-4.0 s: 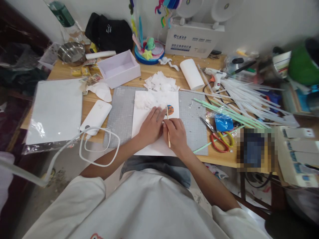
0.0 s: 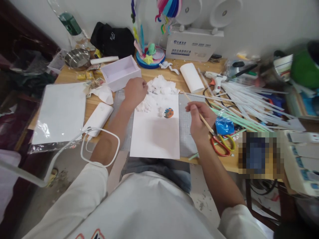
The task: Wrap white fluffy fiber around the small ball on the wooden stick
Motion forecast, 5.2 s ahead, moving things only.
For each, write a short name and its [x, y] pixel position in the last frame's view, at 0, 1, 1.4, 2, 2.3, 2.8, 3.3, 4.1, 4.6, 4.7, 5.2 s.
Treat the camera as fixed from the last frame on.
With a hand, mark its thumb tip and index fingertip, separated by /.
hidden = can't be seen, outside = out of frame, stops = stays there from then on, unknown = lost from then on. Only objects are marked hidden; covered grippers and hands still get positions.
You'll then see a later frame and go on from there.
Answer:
thin wooden stick: [199, 114] [192, 106] [195, 107] [185, 108] [187, 110] [182, 115] [182, 115] [192, 104] [191, 105] [193, 105] [190, 108]
small white fluffy scrap: hidden [144, 77] [165, 126] [163, 116] [165, 114] stops
left hand: [145, 87]/[146, 88] [144, 81]/[147, 82] [164, 128]/[167, 130] [161, 118]/[164, 118] [161, 115]/[164, 116] [163, 115]/[163, 116] [163, 115]/[163, 116] [160, 115]/[163, 116] [160, 116]/[162, 116] [160, 116]/[162, 116] [162, 116]/[164, 114]
right hand: [193, 106]/[187, 106] [188, 102]/[185, 99] [192, 102]/[183, 110] [181, 104]/[175, 109] [186, 105]/[179, 110] [174, 112]/[172, 118] [175, 112]/[173, 118] [176, 105]/[175, 113] [182, 104]/[177, 111] [183, 105]/[177, 111] [185, 103]/[178, 110]

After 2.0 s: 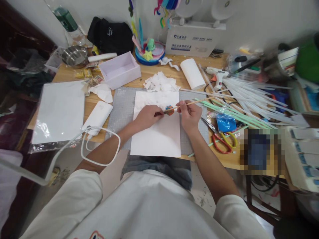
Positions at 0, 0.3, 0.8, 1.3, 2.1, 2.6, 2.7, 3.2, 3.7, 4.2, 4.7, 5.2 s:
thin wooden stick: [185, 105] [187, 107] [183, 112] [183, 112] [192, 101] [192, 102] [194, 102] [190, 105] [192, 103] [192, 104] [187, 106] [186, 107]
left hand: [161, 116]/[164, 116] [161, 113]/[164, 114] [163, 112]/[163, 114] [163, 113]/[163, 114] [160, 113]/[163, 113] [160, 114]/[162, 114] [160, 114]/[162, 114] [162, 113]/[164, 112] [168, 119]/[165, 115] [163, 114]/[165, 115] [163, 111]/[164, 112] [161, 114]/[166, 109]
right hand: [182, 101]/[176, 106] [186, 102]/[179, 108] [175, 110]/[172, 115] [175, 110]/[173, 115] [176, 102]/[175, 110] [182, 101]/[177, 108] [183, 102]/[177, 108] [186, 100]/[179, 107] [184, 101]/[177, 108] [190, 99]/[182, 107] [181, 103]/[176, 110] [181, 103]/[176, 109]

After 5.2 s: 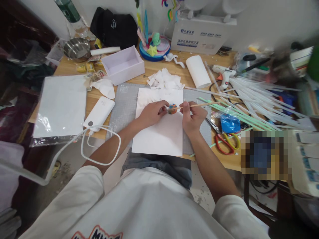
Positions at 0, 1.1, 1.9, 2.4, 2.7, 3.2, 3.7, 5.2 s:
thin wooden stick: [190, 106] [188, 108] [156, 107] [210, 97] [207, 99] [203, 100] stops
small white fluffy scrap: hidden hidden hidden hidden hidden hidden [151, 76] [169, 98]
left hand: [164, 112]/[169, 108] [165, 111]/[167, 111] [162, 110]/[163, 112] [162, 106]/[164, 101] [126, 63]/[128, 61] [151, 77]/[152, 77] [150, 77]/[152, 75] [170, 102]/[171, 96]
right hand: [186, 102]/[179, 108] [186, 104]/[180, 110] [157, 108]/[160, 112] [214, 91]/[196, 102] [213, 90]/[196, 102] [209, 90]/[195, 102] [210, 90]/[195, 102] [205, 95]/[191, 102]

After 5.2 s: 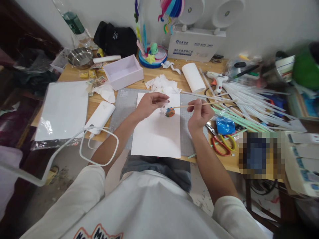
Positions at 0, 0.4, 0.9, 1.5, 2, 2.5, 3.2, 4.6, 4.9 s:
thin wooden stick: [198, 104] [196, 104] [203, 103] [196, 106] [199, 105] [194, 105] [192, 104] [186, 94] [172, 96]
small white fluffy scrap: [166, 102] [166, 120] [168, 114] [170, 107] [178, 103] [171, 107] [169, 105] [166, 103] [164, 101]
left hand: [167, 105]/[168, 100] [164, 122]/[166, 123] [173, 116]/[174, 116] [170, 107]/[171, 108] [176, 102]/[177, 103] [170, 106]/[174, 108] [170, 103]/[172, 104] [165, 99]/[170, 100] [161, 93]/[166, 92]
right hand: [199, 98]/[187, 105] [197, 98]/[186, 105] [206, 96]/[192, 104] [199, 100]/[187, 107] [205, 99]/[191, 105] [197, 100]/[186, 106] [192, 100]/[183, 105] [175, 93]/[175, 102] [166, 93]/[173, 101]

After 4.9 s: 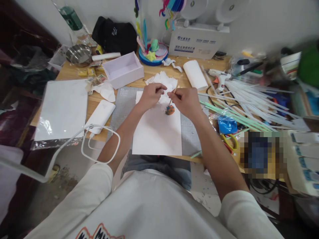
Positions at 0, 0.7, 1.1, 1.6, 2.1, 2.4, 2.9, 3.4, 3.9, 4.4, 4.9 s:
thin wooden stick: [173, 95] [198, 97] [201, 96] [193, 94] [191, 94] [188, 94] [203, 91] [194, 96] [193, 96] [192, 97] [199, 98]
small white fluffy scrap: hidden hidden [159, 97] [179, 96] [178, 96] [176, 98] [165, 108] [167, 117] [165, 111] [168, 108] [167, 107]
left hand: [161, 92]/[167, 91] [158, 102]/[160, 99] [160, 96]/[160, 98] [177, 97]/[175, 97] [181, 98]/[181, 93] [179, 99]/[175, 99] [166, 108]/[166, 107] [169, 118]/[168, 117] [166, 110]/[167, 108] [169, 106]/[171, 106] [167, 104]/[168, 104]
right hand: [167, 92]/[174, 100] [199, 90]/[188, 99] [201, 90]/[189, 99] [184, 92]/[181, 96] [179, 99]/[179, 101] [177, 100]/[178, 104] [200, 89]/[187, 95] [193, 90]/[184, 98] [192, 90]/[184, 98] [191, 91]/[183, 98] [191, 95]/[184, 101]

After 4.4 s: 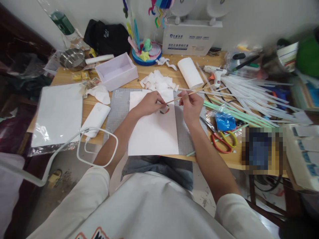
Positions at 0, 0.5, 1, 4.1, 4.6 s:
thin wooden stick: [187, 95] [193, 96] [182, 100] [192, 94] [194, 94]
left hand: [165, 106]/[167, 106] [163, 104]/[164, 104] [164, 103]/[164, 105] [147, 78]/[147, 80] [153, 87]/[154, 89]
right hand: [184, 89]/[178, 97] [185, 93]/[178, 99] [175, 97]/[173, 105] [192, 86]/[183, 99] [197, 86]/[186, 98]

